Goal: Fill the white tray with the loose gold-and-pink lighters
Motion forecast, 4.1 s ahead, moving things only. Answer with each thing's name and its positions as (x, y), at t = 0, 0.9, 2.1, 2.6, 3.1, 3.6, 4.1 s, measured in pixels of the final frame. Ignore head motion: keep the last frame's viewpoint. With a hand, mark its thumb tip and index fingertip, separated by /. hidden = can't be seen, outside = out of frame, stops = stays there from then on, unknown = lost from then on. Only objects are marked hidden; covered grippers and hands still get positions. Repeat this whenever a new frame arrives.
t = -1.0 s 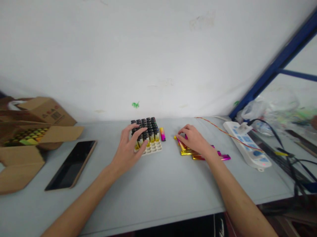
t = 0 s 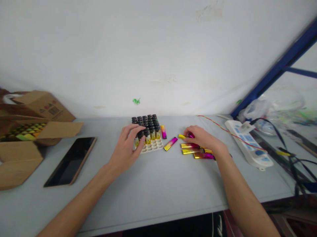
gold-and-pink lighter: (186, 138) (158, 139) (137, 145) (145, 136) (151, 138) (153, 135) (153, 135)
left hand: (143, 137)/(146, 129) (153, 143)/(152, 142) (139, 131)/(137, 148) (146, 132)/(150, 130) (155, 136)/(155, 134) (154, 136)/(158, 131) (139, 133)/(141, 126)
right hand: (184, 139)/(185, 138) (160, 141)/(163, 142) (155, 146)/(158, 155) (157, 151)/(158, 151) (157, 153)/(157, 151) (156, 154)/(156, 149) (200, 131)/(199, 131)

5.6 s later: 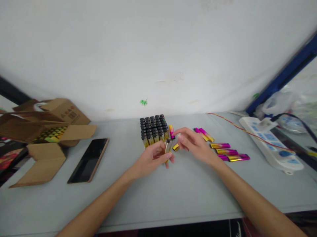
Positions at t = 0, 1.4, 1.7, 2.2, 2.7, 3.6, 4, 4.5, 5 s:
gold-and-pink lighter: (167, 150) (152, 145) (157, 137) (166, 135) stops
gold-and-pink lighter: (171, 132) (171, 132) (171, 132) (171, 132) (171, 132) (177, 133) (182, 131) (168, 142) (166, 153)
left hand: (174, 156)/(169, 156) (153, 133)/(157, 145) (159, 130)/(161, 133) (168, 136)/(168, 133) (168, 136)/(170, 131) (145, 134)/(140, 117) (141, 139)/(139, 129) (163, 141)/(160, 141) (172, 154)/(173, 155)
right hand: (177, 138)/(173, 138) (171, 148)/(171, 149) (170, 153)/(169, 152) (171, 154)/(168, 148) (173, 147)/(174, 147) (178, 136)/(175, 137) (185, 133)/(182, 130) (173, 148)/(169, 138) (171, 145)/(166, 140)

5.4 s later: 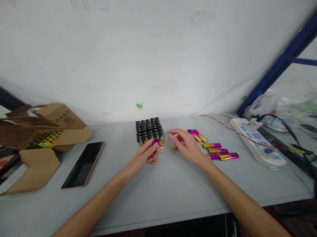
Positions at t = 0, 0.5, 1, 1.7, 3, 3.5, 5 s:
gold-and-pink lighter: (155, 145) (149, 148) (143, 141) (140, 146) (142, 146) hidden hidden
gold-and-pink lighter: (193, 142) (193, 142) (193, 142) (193, 142) (190, 137) (173, 137) (148, 148)
left hand: (159, 143)/(160, 149) (152, 139)/(151, 151) (145, 132)/(149, 140) (142, 147)/(143, 145) (146, 148)/(146, 142) (168, 154)/(163, 139) (156, 145)/(151, 153)
right hand: (171, 136)/(167, 133) (170, 141)/(165, 140) (165, 149)/(163, 148) (167, 147)/(164, 145) (186, 137)/(187, 138) (175, 132)/(176, 133) (171, 134)/(170, 138)

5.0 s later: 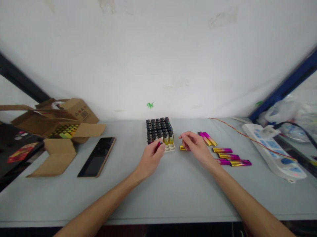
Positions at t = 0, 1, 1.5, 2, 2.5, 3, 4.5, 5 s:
gold-and-pink lighter: (158, 147) (152, 142) (153, 143) (154, 143) (156, 144) stops
gold-and-pink lighter: (205, 138) (205, 138) (205, 138) (205, 138) (205, 133) (198, 134) (151, 146) (153, 142)
left hand: (165, 144)/(160, 152) (159, 139)/(157, 139) (161, 145)/(158, 142) (161, 144)/(159, 143) (160, 143)/(160, 142) (157, 139)/(157, 138) (156, 133)/(153, 151) (155, 132)/(160, 137)
right hand: (181, 134)/(179, 139) (172, 150)/(170, 151) (170, 152)/(169, 154) (173, 148)/(172, 150) (198, 130)/(196, 131) (195, 134)/(195, 133) (178, 144)/(176, 146) (174, 148)/(171, 149)

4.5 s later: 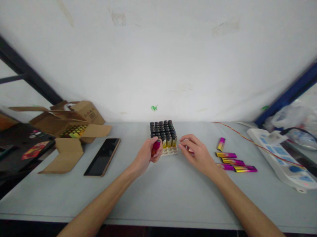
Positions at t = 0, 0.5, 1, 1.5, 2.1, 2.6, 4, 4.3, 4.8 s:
gold-and-pink lighter: (156, 147) (157, 144) (161, 143) (163, 145) (165, 143) hidden (164, 145) stops
gold-and-pink lighter: (221, 144) (221, 144) (221, 144) (221, 144) (211, 134) (206, 130) (150, 143) (152, 141) (148, 137)
left hand: (160, 135)/(156, 153) (159, 134)/(163, 140) (163, 142)/(164, 137) (166, 145)/(167, 143) (165, 144)/(169, 138) (165, 145)/(164, 150) (161, 138)/(156, 148) (162, 135)/(156, 146) (156, 132)/(151, 137)
right hand: (181, 146)/(179, 149) (177, 150)/(175, 152) (176, 154)/(173, 153) (176, 156)/(174, 154) (214, 136)/(219, 131) (201, 132)/(202, 133) (182, 143)/(184, 153) (181, 144)/(183, 153) (180, 147)/(179, 150)

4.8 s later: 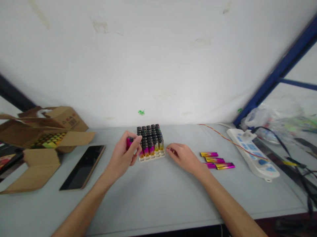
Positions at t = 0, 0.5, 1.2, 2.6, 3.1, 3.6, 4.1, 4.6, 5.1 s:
gold-and-pink lighter: (130, 143) (136, 142) (157, 146) hidden (157, 148) (157, 148) hidden hidden hidden
gold-and-pink lighter: (177, 153) (177, 153) (180, 146) (157, 157) (149, 154) (148, 153) (159, 146) (159, 146) (161, 147)
left hand: (142, 137)/(136, 142) (141, 139)/(144, 140) (163, 148)/(160, 147) (163, 153)/(159, 157) (151, 143)/(148, 159) (151, 146)/(148, 158) (163, 146)/(164, 146) (166, 148)/(164, 145) (165, 148)/(168, 142)
right hand: (167, 150)/(166, 154) (188, 143)/(189, 140) (182, 148)/(183, 147) (172, 151)/(172, 144) (173, 152)/(172, 149) (171, 154)/(171, 152) (168, 160)/(168, 160) (179, 147)/(177, 148) (199, 134)/(197, 135)

